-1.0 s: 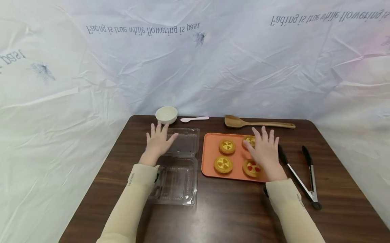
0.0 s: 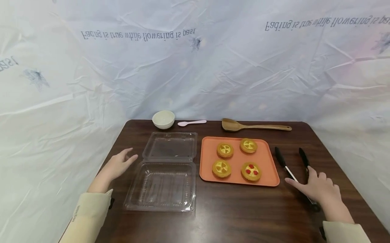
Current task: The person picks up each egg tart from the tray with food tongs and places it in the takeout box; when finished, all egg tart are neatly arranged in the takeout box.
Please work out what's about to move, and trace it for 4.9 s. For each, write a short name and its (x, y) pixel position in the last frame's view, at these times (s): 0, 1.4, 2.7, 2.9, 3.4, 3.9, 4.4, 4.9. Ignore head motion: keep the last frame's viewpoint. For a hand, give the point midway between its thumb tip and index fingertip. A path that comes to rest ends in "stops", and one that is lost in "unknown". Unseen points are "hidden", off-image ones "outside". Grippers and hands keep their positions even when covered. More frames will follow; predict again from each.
black-tipped metal tongs: (299, 174) hidden (246, 164) (244, 164) (245, 164) (245, 164) (244, 163) (240, 159)
egg tart with yellow fruit: (225, 151) (225, 151) (225, 151) (225, 151) (225, 151) (225, 150) (224, 149) (219, 144)
left hand: (134, 151) (143, 161) (145, 160) stops

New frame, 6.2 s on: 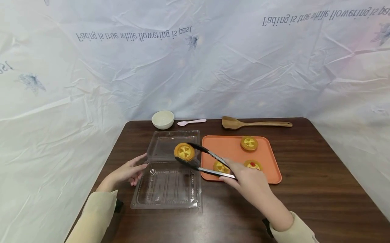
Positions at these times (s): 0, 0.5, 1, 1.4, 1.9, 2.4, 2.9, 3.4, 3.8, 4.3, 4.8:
black-tipped metal tongs: (210, 164) (199, 171) (184, 178) (180, 179) (177, 182) (177, 183) (187, 181) (205, 179) (232, 174) (244, 176) (245, 177)
egg tart with yellow fruit: (184, 153) (174, 162) (162, 169) (159, 170) (156, 174) (158, 177) stops
right hand: (223, 171) (213, 178) (198, 182) (192, 184) (188, 186) (189, 186) (200, 186) (220, 187) (244, 184) (255, 184) (256, 186)

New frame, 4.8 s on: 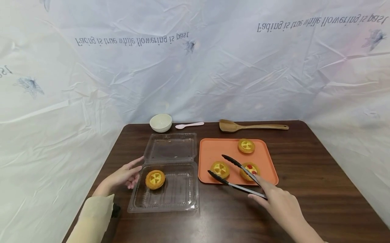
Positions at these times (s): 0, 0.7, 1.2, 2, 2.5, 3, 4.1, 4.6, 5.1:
black-tipped metal tongs: (241, 179) (243, 184) (243, 184) (239, 178) (229, 177) (215, 179) (200, 184) (196, 185) (194, 186)
egg tart with yellow fruit: (220, 171) (220, 171) (220, 171) (215, 164) (205, 161) (190, 166) (178, 175) (173, 178) (173, 182)
right hand: (253, 188) (252, 191) (253, 192) (251, 187) (242, 187) (229, 189) (213, 192) (209, 191) (208, 192)

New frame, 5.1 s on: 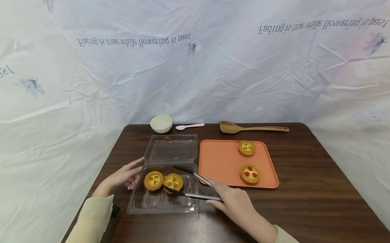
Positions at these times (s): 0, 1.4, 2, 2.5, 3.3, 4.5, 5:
black-tipped metal tongs: (194, 188) (252, 164) (266, 163) (266, 164) (266, 164) (249, 164) (235, 169)
egg tart with yellow fruit: (246, 148) (246, 148) (246, 148) (246, 148) (247, 149) (225, 146) (211, 153)
right hand: (209, 193) (262, 172) (276, 171) (277, 173) (277, 172) (261, 173) (248, 178)

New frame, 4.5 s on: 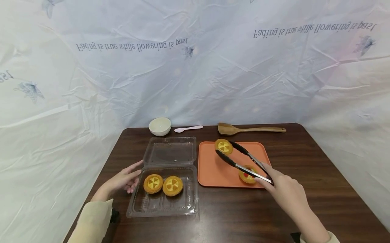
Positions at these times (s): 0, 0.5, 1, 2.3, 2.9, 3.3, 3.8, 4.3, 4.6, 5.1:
black-tipped metal tongs: (247, 164) (234, 169) (223, 171) (194, 192) (189, 197) (189, 196) (194, 194) (211, 186) (226, 180) (248, 178)
egg tart with yellow fruit: (224, 146) (210, 153) (197, 156) (167, 185) (161, 193) (162, 199) stops
right hand: (259, 172) (247, 177) (236, 179) (208, 198) (202, 203) (204, 201) (209, 199) (225, 194) (239, 189) (259, 188)

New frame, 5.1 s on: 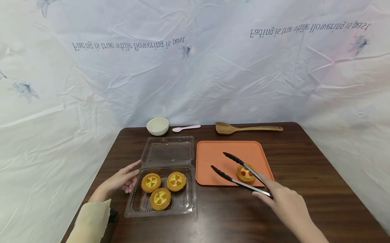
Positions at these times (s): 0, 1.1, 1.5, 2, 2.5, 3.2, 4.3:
black-tipped metal tongs: (246, 176) (267, 183) (269, 187) (269, 187) (269, 186) (257, 185) (232, 182)
egg tart with red berries: (246, 173) (246, 173) (246, 173) (246, 172) (246, 173) (234, 172) (209, 169)
right hand: (256, 186) (280, 194) (284, 197) (282, 198) (282, 197) (271, 196) (246, 192)

